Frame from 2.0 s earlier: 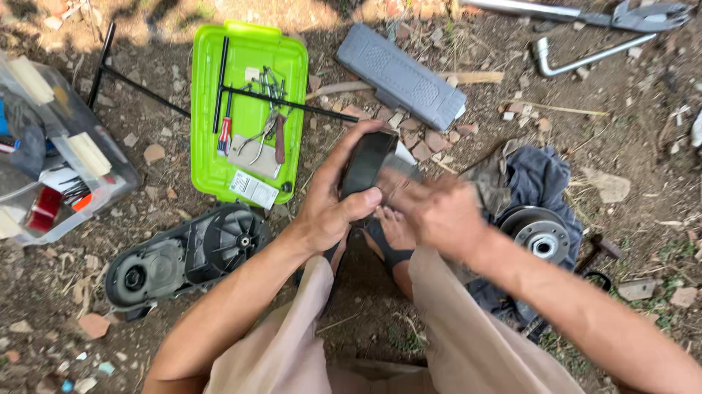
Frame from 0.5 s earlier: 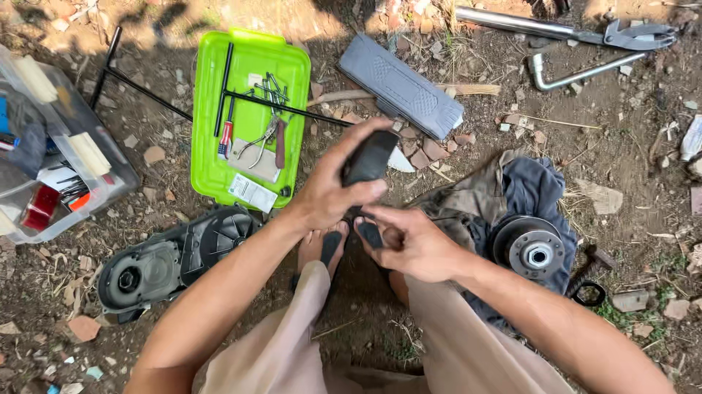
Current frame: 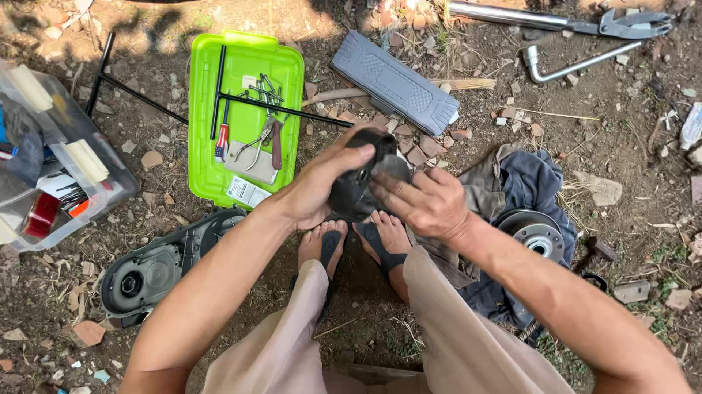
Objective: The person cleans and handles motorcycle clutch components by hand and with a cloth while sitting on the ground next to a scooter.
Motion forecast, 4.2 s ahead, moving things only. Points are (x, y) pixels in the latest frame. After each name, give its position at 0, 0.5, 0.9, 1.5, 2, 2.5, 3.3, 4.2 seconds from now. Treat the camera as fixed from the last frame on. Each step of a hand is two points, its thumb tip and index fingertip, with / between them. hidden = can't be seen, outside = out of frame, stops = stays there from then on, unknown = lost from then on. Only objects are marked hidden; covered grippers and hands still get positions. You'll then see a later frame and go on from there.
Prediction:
round black metal clutch bell: (362, 177) (354, 174) (356, 178) (356, 169) (375, 180) (341, 181) (354, 200) (465, 186)
small piece of gray sandpaper: (392, 170) (385, 163) (380, 157) (387, 147) (405, 196) (449, 168) hidden hidden
brown-gray rag: (474, 197) (474, 197) (474, 197) (474, 197) (474, 197) (474, 197) (474, 197) (551, 104)
left hand: (364, 153)/(381, 125) (378, 227)/(354, 148) (359, 179)/(363, 123) (370, 173)/(374, 128) (378, 224)/(388, 175) (281, 161)/(334, 138) (360, 215)/(373, 153) (478, 171)/(482, 159)
right hand: (390, 192)/(373, 179) (365, 227)/(362, 219) (407, 171)/(380, 158) (408, 175)/(385, 158) (420, 201)/(404, 195) (470, 178)/(456, 164) (446, 221)/(446, 217) (475, 213)/(474, 199)

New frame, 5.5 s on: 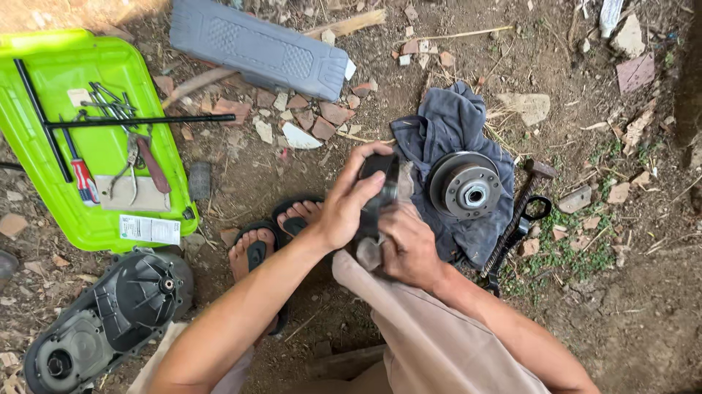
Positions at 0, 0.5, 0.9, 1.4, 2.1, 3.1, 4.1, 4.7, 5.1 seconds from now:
round black metal clutch bell: (377, 195) (380, 189) (372, 212) (394, 188) (360, 217) (352, 219) (427, 190) (437, 188) (451, 229)
brown-gray rag: (397, 199) (402, 187) (386, 184) (416, 208) (388, 189) (378, 191) stops
metal clutch pulley assembly: (466, 187) (466, 187) (466, 187) (466, 187) (466, 187) (466, 187) (465, 184) (512, 209) (539, 273)
left hand: (385, 182)/(389, 153) (391, 170)/(398, 154) (385, 178)/(399, 167) (407, 161)/(405, 152) (365, 248)/(388, 253) (324, 162)/(401, 194) (446, 222)/(441, 164) (421, 165)/(429, 162) (458, 197)/(449, 185)
right hand: (386, 234)/(381, 226) (392, 239)/(375, 222) (405, 226)/(384, 217) (400, 236)/(383, 219) (428, 224)/(419, 196) (422, 238)/(416, 213) (452, 214)/(490, 162) (495, 239)/(559, 200) (527, 311)/(605, 289)

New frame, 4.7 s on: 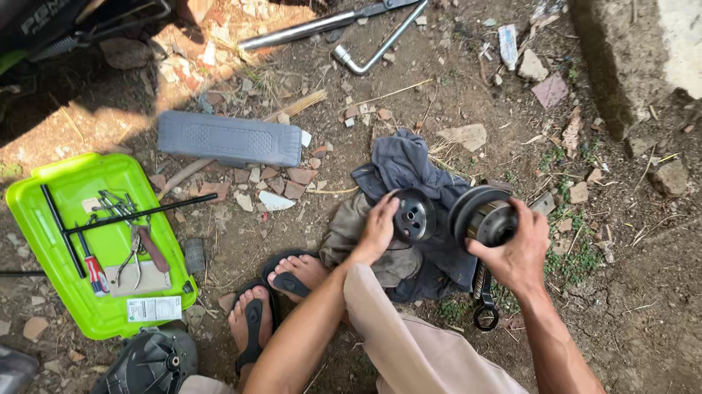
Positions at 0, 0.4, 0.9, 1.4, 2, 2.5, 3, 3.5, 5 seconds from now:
round black metal clutch bell: (411, 216) (421, 231) (415, 222) stops
metal clutch pulley assembly: (485, 219) (541, 302) outside outside hidden outside outside outside outside
left hand: (391, 198)/(400, 194) (425, 217)/(418, 209) outside/(515, 273) unknown
right hand: (471, 248)/(515, 200) (516, 309)/(580, 269) outside outside outside outside outside outside outside

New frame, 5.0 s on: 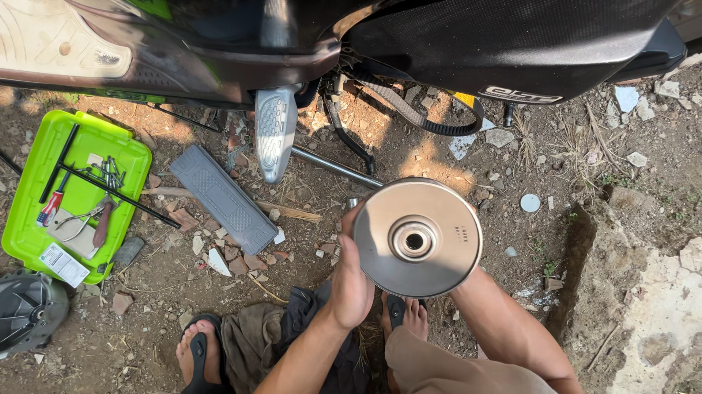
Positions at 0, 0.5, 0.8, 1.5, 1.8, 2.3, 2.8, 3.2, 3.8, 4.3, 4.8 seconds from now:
metal clutch pulley assembly: (417, 239) (455, 250) (462, 253) (458, 253) (453, 247) (442, 236) (435, 230) (429, 227) (421, 222) (481, 219) (475, 215)
left hand: (340, 234)/(374, 200) (420, 293)/(413, 221) (419, 300)/(415, 230) (408, 291)/(407, 219) (410, 283)/(398, 214) (430, 278)/(386, 204) (423, 261)/(376, 208) (402, 249)/(372, 203) (374, 227)/(370, 199) (433, 159)/(438, 142) (449, 127)/(465, 118)
right hand: (448, 195)/(400, 196) (458, 206)/(414, 205) (469, 204)/(425, 200) (457, 208)/(419, 203) (449, 207)/(411, 202) (445, 213)/(411, 206) (438, 217)/(410, 212) (425, 215)/(399, 215) (410, 221)/(390, 224) (546, 246)/(486, 203) (509, 233)/(493, 207)

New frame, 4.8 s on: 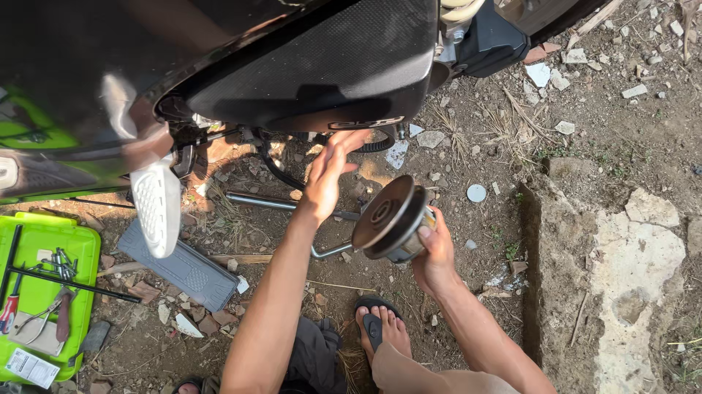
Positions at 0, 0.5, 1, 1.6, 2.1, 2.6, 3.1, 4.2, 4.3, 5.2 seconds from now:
metal clutch pulley assembly: (395, 219) (354, 213) (304, 236) (291, 251) (299, 253) (299, 252) (299, 252) (293, 253) (291, 253) (212, 262)
left hand: (334, 148)/(358, 132) (369, 280)/(306, 208) (254, 262)/(277, 201) (235, 281)/(269, 212) (244, 279)/(278, 214) (244, 278)/(275, 214) (248, 276)/(272, 219) (238, 276)/(276, 214) (236, 277)/(274, 213) (145, 302)/(186, 224)
right hand: (424, 229)/(413, 205) (357, 220)/(387, 211) (332, 316)/(339, 264) (397, 178)/(409, 148) (383, 175)/(395, 137) (376, 175)/(387, 134) (382, 174)/(373, 141) (402, 162)/(411, 131) (399, 156)/(408, 138) (286, 359)/(265, 338)

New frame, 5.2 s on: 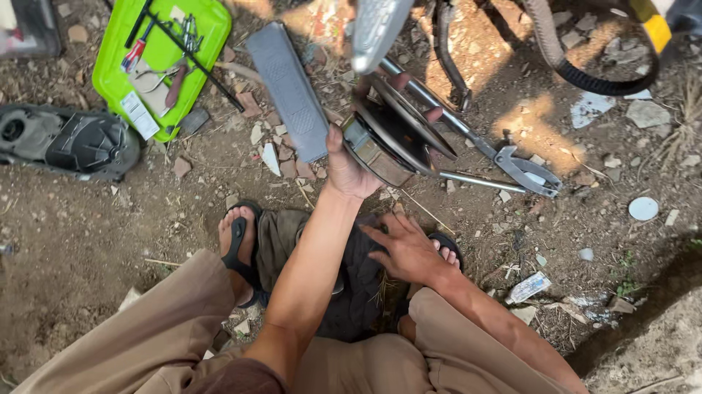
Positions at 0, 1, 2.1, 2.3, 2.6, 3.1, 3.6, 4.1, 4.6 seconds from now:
metal clutch pulley assembly: (393, 131) (419, 152) (416, 196) (418, 198) (422, 193) (358, 206) outside (100, 120) (129, 79)
left hand: (326, 134)/(380, 76) (361, 143)/(419, 97) (376, 157)/(457, 129) (382, 157)/(465, 134) (380, 151)/(467, 135) (316, 143)/(405, 161) outside/(19, 140) (67, 106)/(90, 80) (124, 107)/(106, 60)
right hand: (373, 256)/(364, 227) (379, 253)/(373, 246) (382, 252)/(375, 244) (383, 252)/(376, 243) (408, 241)/(401, 227) (448, 160)/(443, 161) (243, 158)/(240, 148) (129, 114)/(139, 99) (3, 38)/outside

